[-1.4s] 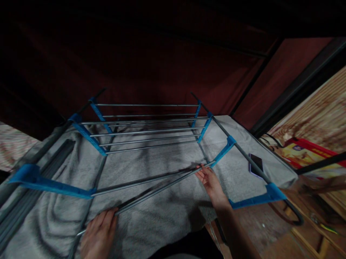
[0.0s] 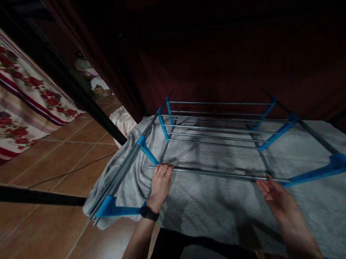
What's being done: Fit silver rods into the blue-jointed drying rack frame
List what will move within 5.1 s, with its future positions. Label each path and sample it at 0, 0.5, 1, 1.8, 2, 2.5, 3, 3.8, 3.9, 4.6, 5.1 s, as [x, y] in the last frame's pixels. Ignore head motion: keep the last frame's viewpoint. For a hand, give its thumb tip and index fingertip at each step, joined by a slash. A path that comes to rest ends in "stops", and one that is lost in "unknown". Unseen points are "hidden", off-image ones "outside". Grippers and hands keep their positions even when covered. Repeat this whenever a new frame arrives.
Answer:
silver metal rod: [214, 173] [215, 170] [215, 168] [217, 167] [217, 166] [217, 167] [217, 167] [215, 171] stops
blue-jointed drying rack frame: [211, 146] [211, 146] [211, 146] [211, 146] [211, 146] [211, 146] [211, 146] [203, 143] stops
left hand: [168, 172]/[175, 167] [169, 166]/[177, 159] [173, 163]/[179, 156] [173, 161]/[181, 154] [173, 162]/[181, 156] [175, 163]/[181, 158] [171, 167]/[178, 157] [158, 163]/[158, 161] stops
right hand: [267, 180]/[268, 180] [268, 179]/[270, 179] [270, 180]/[270, 178] [269, 179]/[271, 178] [268, 180]/[271, 178] [268, 179]/[271, 178] [226, 169]/[223, 169] [155, 161]/[155, 158] [154, 161]/[155, 158] [161, 164]/[159, 165] [159, 163]/[158, 164]

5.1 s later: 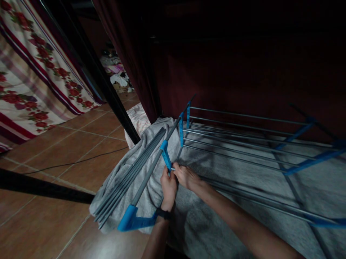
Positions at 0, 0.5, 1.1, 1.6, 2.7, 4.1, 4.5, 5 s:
silver metal rod: [241, 192] [241, 192] [243, 192] [243, 192] [241, 193] [226, 185] stops
left hand: [173, 171]/[172, 165] [172, 172]/[172, 166] [174, 175]/[170, 165] [178, 188]/[181, 180] [182, 190]/[187, 180] [172, 169]/[170, 168] stops
right hand: [175, 171]/[173, 171] [174, 170]/[173, 170] [175, 172]/[174, 171] [177, 171]/[174, 171] [179, 174]/[178, 170] [180, 174]/[179, 171] [178, 173]/[180, 171] [201, 179]/[196, 177]

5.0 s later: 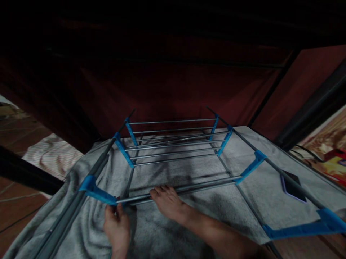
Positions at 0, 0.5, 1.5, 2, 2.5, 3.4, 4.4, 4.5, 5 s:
silver metal rod: [183, 189] [189, 190] stops
left hand: [121, 205]/[119, 204] [120, 206]/[119, 204] [125, 203]/[118, 196] [129, 153]/[116, 146] [125, 150]/[118, 142] [125, 150]/[120, 142] [126, 148]/[122, 143] unknown
right hand: [156, 197]/[151, 198] [153, 199]/[152, 200] [156, 181]/[150, 179] [161, 146]/[158, 143] [162, 142]/[156, 140] [162, 141]/[155, 140] [211, 149]/[212, 143] [222, 148]/[228, 142] [227, 138]/[228, 131]

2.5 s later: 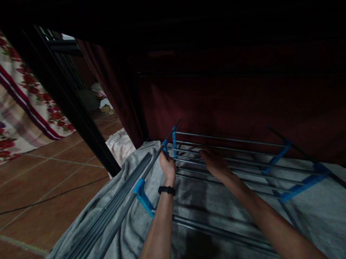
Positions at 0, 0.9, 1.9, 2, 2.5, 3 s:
right hand: [206, 157]/[198, 153] [206, 157]/[198, 153] [275, 187]/[277, 178] [297, 192]/[310, 185] [310, 180]/[311, 168] [310, 180]/[310, 169]

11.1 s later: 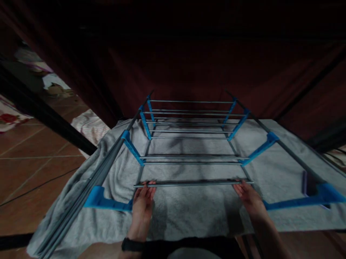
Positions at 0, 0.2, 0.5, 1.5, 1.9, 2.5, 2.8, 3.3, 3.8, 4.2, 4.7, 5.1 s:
silver metal rod: [194, 183] [189, 183] [185, 184] [176, 185] [176, 185] [188, 184] [192, 184] [197, 185] stops
left hand: [147, 186]/[145, 185] [152, 185]/[151, 183] [160, 186]/[158, 185] [180, 188]/[178, 183] [180, 187]/[178, 184] [174, 186]/[172, 184] [173, 186]/[171, 184] [172, 186]/[169, 185] [172, 182]/[168, 190] [171, 182]/[168, 190] [158, 185]/[158, 185] [147, 186]/[148, 184]
right hand: [241, 182]/[243, 184] [239, 181]/[240, 184] [237, 182]/[237, 182] [227, 182]/[228, 183] [229, 181]/[229, 182] [229, 183]/[230, 185] [229, 184]/[229, 185] [226, 183]/[226, 186] unknown

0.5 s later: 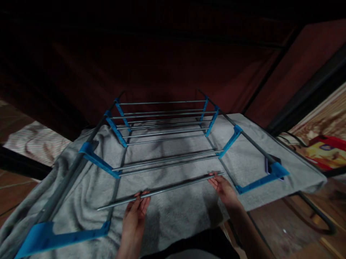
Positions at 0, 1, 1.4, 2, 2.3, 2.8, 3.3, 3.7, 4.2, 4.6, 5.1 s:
silver metal rod: [168, 189] [158, 192] [158, 192] [171, 188] [175, 187] [180, 187] [179, 187] [180, 187] [182, 186] stops
left hand: [141, 198]/[138, 196] [163, 194]/[161, 190] [163, 193]/[160, 191] [157, 194]/[154, 191] [155, 194]/[152, 192] [154, 194]/[150, 194] [153, 190]/[150, 200] [153, 191]/[150, 199] [138, 197]/[138, 197] [125, 202]/[126, 199] [119, 205]/[120, 201]
right hand: [215, 175]/[216, 176] [208, 178]/[208, 178] [209, 176]/[209, 177] [209, 178]/[210, 180] [209, 179]/[210, 180] [207, 179]/[208, 181] unknown

